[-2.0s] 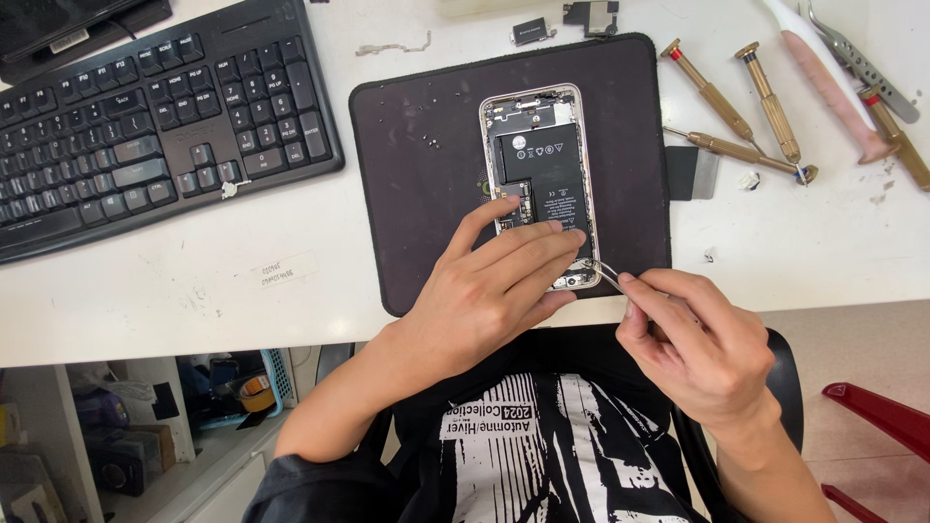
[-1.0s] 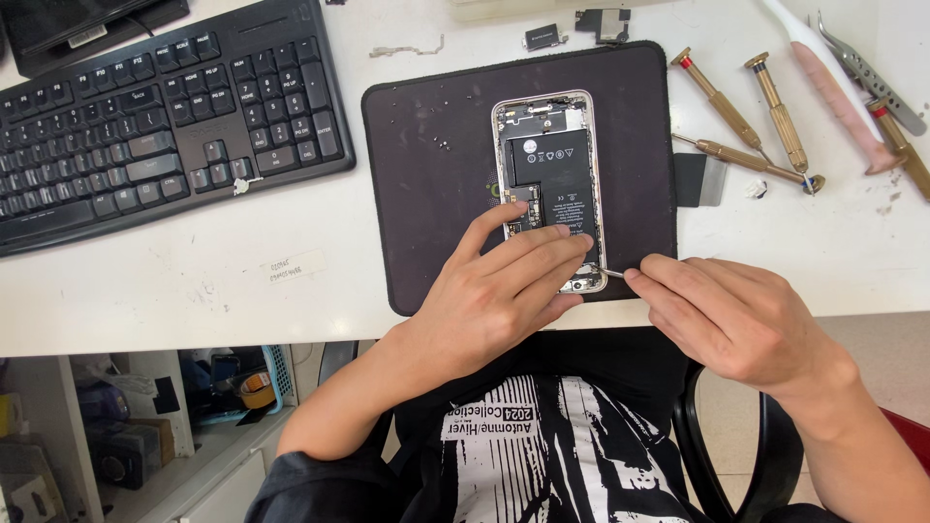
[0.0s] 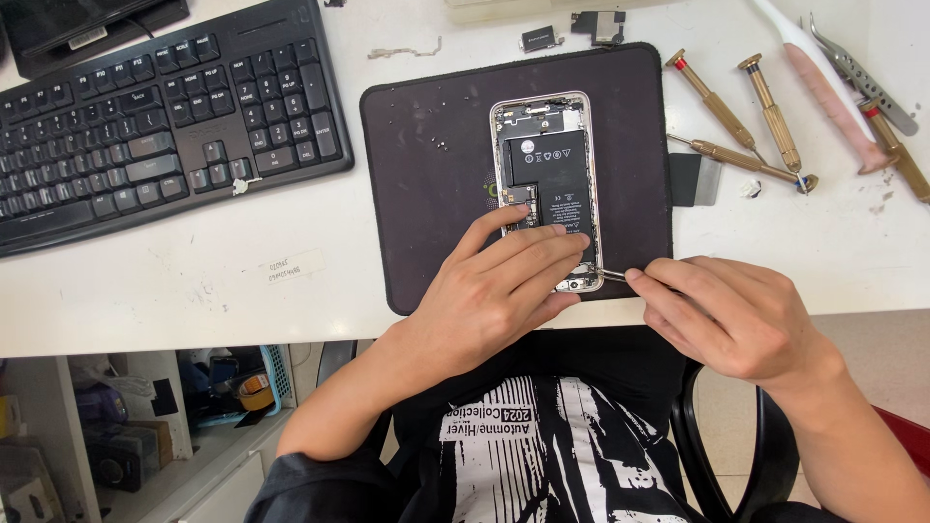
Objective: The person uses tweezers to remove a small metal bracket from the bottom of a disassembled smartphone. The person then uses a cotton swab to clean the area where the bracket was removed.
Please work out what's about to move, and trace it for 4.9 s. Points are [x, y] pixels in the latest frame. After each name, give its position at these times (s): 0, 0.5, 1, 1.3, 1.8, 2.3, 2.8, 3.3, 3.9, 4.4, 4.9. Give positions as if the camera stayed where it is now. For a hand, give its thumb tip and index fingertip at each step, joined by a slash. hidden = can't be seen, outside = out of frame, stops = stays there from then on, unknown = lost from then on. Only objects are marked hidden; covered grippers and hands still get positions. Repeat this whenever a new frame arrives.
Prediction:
curved silver tweezers: [622, 276] [622, 276] [653, 279] [641, 275] [652, 277] [621, 265] [636, 268] [702, 233] [720, 233] stops
left hand: [572, 300]/[578, 253] [572, 304]/[576, 253] [573, 304]/[577, 254] [573, 304]/[576, 256] [572, 304]/[575, 256] [561, 281]/[572, 268] [575, 280]/[555, 281] [564, 281]/[551, 272] [564, 279]/[564, 242] [548, 267]/[576, 235] [546, 276]/[570, 254]
right hand: [642, 295]/[640, 275] [644, 290]/[636, 271] [643, 296]/[631, 268] [642, 299]/[627, 272] [644, 297]/[630, 272] [654, 283]/[644, 266] [677, 293]/[663, 272] [701, 252]/[701, 228] [584, 293]/[599, 246] [567, 275]/[570, 237] [572, 269]/[573, 251]

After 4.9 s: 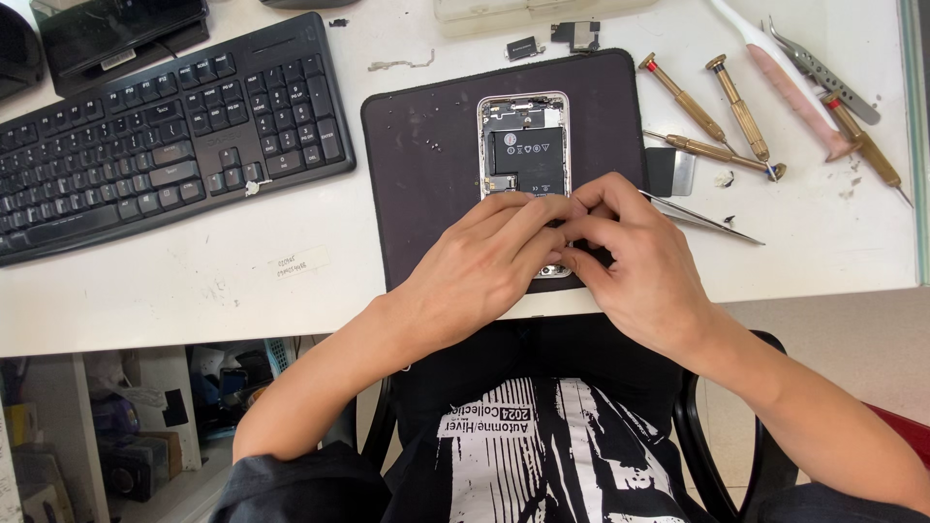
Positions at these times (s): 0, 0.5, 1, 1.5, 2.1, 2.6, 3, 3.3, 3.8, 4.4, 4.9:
left hand: [531, 260]/[552, 237] [514, 263]/[544, 224] [526, 298]/[549, 242] [539, 283]/[545, 231] [554, 257]/[557, 242] [570, 263]/[565, 242] [564, 259]/[561, 247] [561, 260]/[551, 250] [558, 257]/[548, 247] [541, 289]/[555, 240] [552, 271]/[555, 217]
right hand: [557, 256]/[558, 239] [577, 263]/[568, 250] [569, 259]/[563, 246] [553, 254]/[549, 241] [571, 241]/[571, 229] [573, 252]/[571, 228] [571, 281]/[579, 238] [571, 282]/[577, 238] [567, 257]/[568, 242] [568, 253]/[568, 246] [561, 246]/[561, 241]

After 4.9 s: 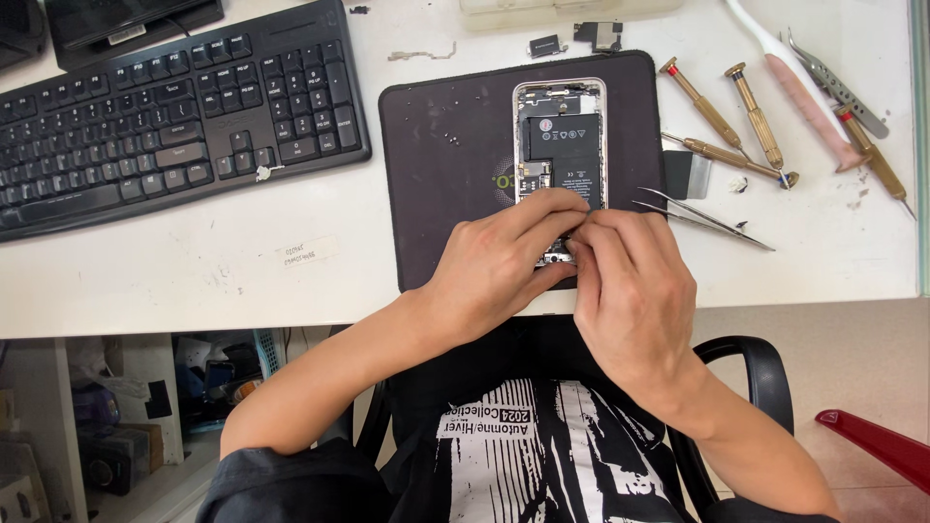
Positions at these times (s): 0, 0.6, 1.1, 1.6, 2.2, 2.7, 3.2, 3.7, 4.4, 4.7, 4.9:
small black and white adhesive pull tab: [565, 244] [559, 247] [557, 248] [586, 237] [590, 244] [592, 242] [584, 236] [589, 240] [589, 250] stops
left hand: [572, 267]/[579, 212] [566, 266]/[577, 211] [568, 269]/[576, 214] [583, 259]/[582, 238] [566, 239]/[578, 229] [574, 250]/[573, 239] [587, 237]/[573, 232] [556, 298]/[586, 228] [570, 280]/[588, 227] stops
right hand: [583, 242]/[583, 236] [578, 254]/[575, 243] [575, 258]/[572, 246] [594, 238]/[597, 227] [585, 265]/[608, 230] [587, 267]/[609, 232] [585, 255]/[593, 234] [600, 240]/[605, 230] [596, 254]/[602, 244] stops

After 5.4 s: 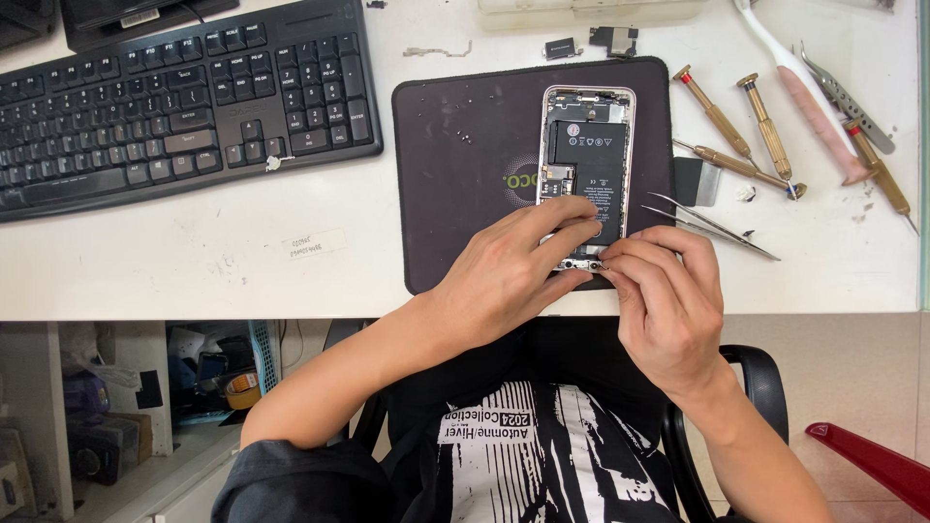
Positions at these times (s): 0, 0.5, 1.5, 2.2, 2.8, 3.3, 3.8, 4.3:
small black and white adhesive pull tab: [599, 259] [600, 261] [602, 284] [615, 248] [606, 248] [603, 243] [603, 252] [602, 251]
left hand: [585, 281]/[596, 224] [585, 281]/[596, 224] [585, 280]/[596, 225] [605, 277]/[603, 244] [598, 251]/[593, 236] [584, 287]/[590, 228] [589, 282]/[603, 222] [593, 278]/[606, 216]
right hand: [608, 262]/[612, 260] [613, 261]/[617, 259] [610, 280]/[615, 282] [621, 242]/[632, 237] [612, 253]/[622, 239] [615, 245]/[618, 231] [614, 255]/[616, 247] [621, 256]/[618, 244]

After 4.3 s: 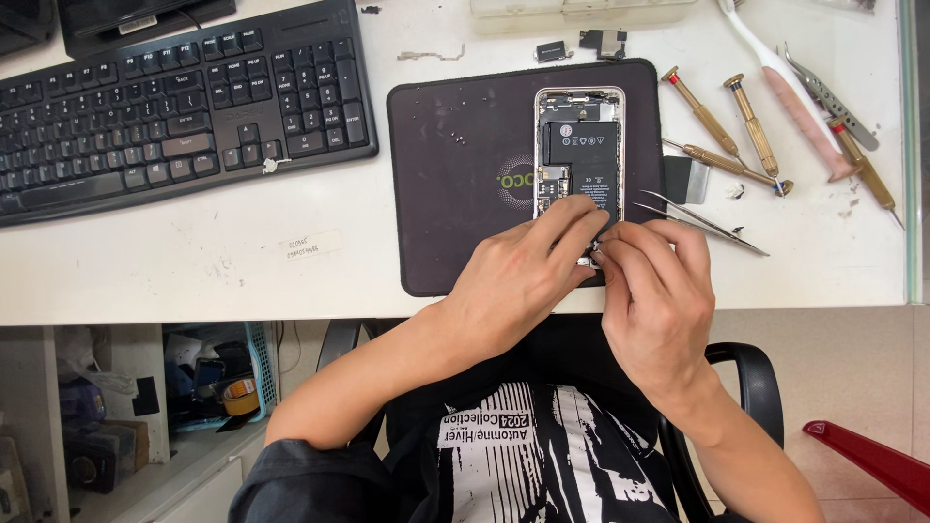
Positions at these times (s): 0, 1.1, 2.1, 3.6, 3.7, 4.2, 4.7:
small black and white adhesive pull tab: [594, 248] [596, 254] [592, 265] [587, 281] [587, 284] [585, 293] [582, 296]
right hand: [612, 253]/[609, 241] [613, 258]/[610, 249] [610, 263]/[605, 256] [598, 276]/[598, 273] [598, 277]/[597, 277] [595, 287]/[597, 288] [590, 290]/[594, 292]

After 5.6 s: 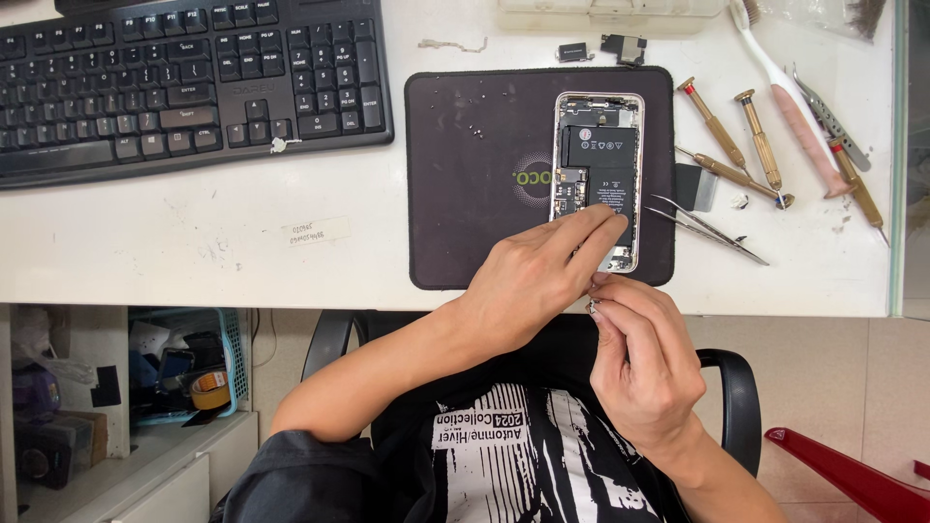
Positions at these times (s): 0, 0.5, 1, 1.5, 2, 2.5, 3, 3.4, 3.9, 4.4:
small black and white adhesive pull tab: [591, 302] [588, 308] [583, 312] [636, 252] [635, 247] [623, 239] [619, 244] [608, 251] [605, 257] [606, 259]
left hand: [584, 274]/[614, 216] [587, 274]/[617, 218] [603, 281]/[614, 221] [623, 271]/[619, 242] [610, 252]/[618, 231] [598, 286]/[611, 230] [602, 280]/[606, 237] stops
right hand: [600, 300]/[604, 299] [596, 304]/[600, 303] [591, 308]/[598, 309] [641, 254]/[647, 246] [627, 266]/[642, 230] [625, 249]/[631, 237] [624, 249]/[626, 240] [621, 255]/[620, 246] [618, 263]/[619, 252] [614, 263]/[618, 252]

